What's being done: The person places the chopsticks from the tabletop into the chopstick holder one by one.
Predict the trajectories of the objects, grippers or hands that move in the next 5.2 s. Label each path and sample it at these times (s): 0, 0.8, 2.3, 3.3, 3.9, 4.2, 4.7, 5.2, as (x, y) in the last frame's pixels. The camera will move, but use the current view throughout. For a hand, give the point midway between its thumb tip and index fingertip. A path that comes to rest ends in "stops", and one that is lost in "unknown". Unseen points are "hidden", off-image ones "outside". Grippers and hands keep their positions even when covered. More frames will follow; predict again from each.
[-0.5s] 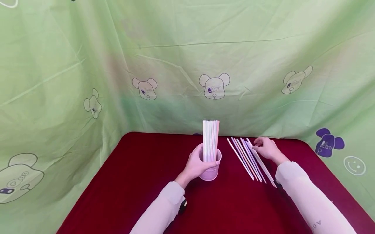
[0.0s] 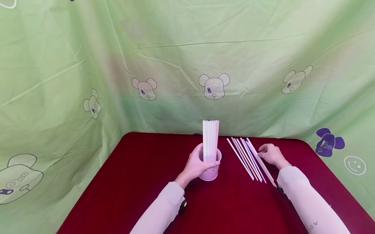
pale yellow chopstick: (261, 160) (263, 159) (248, 133) (225, 131) (221, 137) (217, 139) stops
right hand: (264, 154) (267, 156) (252, 131) (229, 132) (223, 143) (220, 147) (224, 144) (245, 140)

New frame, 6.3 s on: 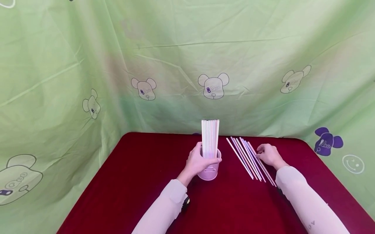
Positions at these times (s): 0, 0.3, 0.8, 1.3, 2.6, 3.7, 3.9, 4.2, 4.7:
orange chopstick: (262, 164) (262, 163) (265, 166) (257, 155) (229, 127) (218, 140) stops
right hand: (263, 155) (264, 157) (267, 159) (260, 147) (234, 124) (222, 145) (223, 142) (233, 137) (249, 139)

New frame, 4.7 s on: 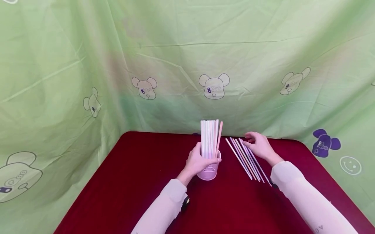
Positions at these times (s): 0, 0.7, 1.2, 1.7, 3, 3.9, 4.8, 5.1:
purple chopstick: (258, 164) (258, 164) (261, 164) (263, 168) (243, 126) (222, 138) stops
right hand: (249, 139) (259, 154) (261, 156) (265, 160) (250, 122) (225, 142) (230, 138) (238, 137)

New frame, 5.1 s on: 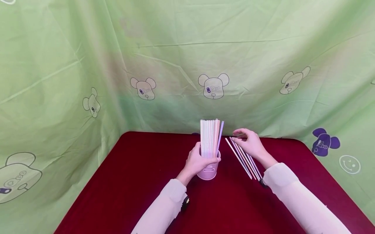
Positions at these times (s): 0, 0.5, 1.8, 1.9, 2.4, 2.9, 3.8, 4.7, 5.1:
purple chopstick: (253, 162) (253, 162) (256, 161) (256, 162) (257, 153) (245, 131) (224, 131) (218, 138) (220, 138)
right hand: (238, 136) (249, 142) (259, 156) (260, 157) (262, 145) (251, 126) (228, 131) (221, 145) (228, 138)

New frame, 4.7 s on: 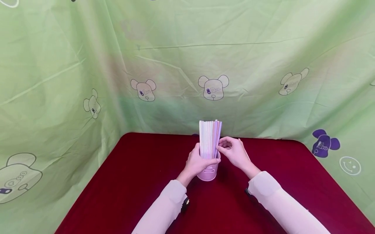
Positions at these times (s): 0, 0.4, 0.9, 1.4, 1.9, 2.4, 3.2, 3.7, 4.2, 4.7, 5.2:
cream chopstick: (250, 160) (250, 160) (250, 160) (250, 160) (249, 160) (249, 160) (252, 156) (240, 134) (232, 124) (222, 133) (218, 139)
right hand: (221, 146) (228, 139) (242, 138) (250, 147) (251, 153) (252, 155) (255, 150) (246, 128) (237, 120) (227, 133) (222, 144)

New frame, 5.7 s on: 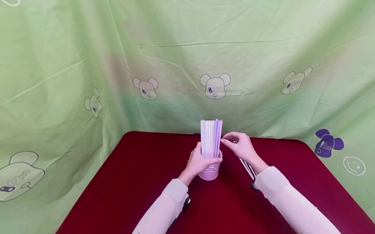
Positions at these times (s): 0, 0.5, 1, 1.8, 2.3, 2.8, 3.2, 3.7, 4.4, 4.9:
pale mint chopstick: (249, 160) (249, 160) (249, 160) (249, 160) (250, 160) (252, 162) (252, 162) (248, 148) (239, 123) (227, 130)
right hand: (226, 140) (240, 138) (249, 146) (252, 153) (252, 157) (255, 159) (255, 158) unknown

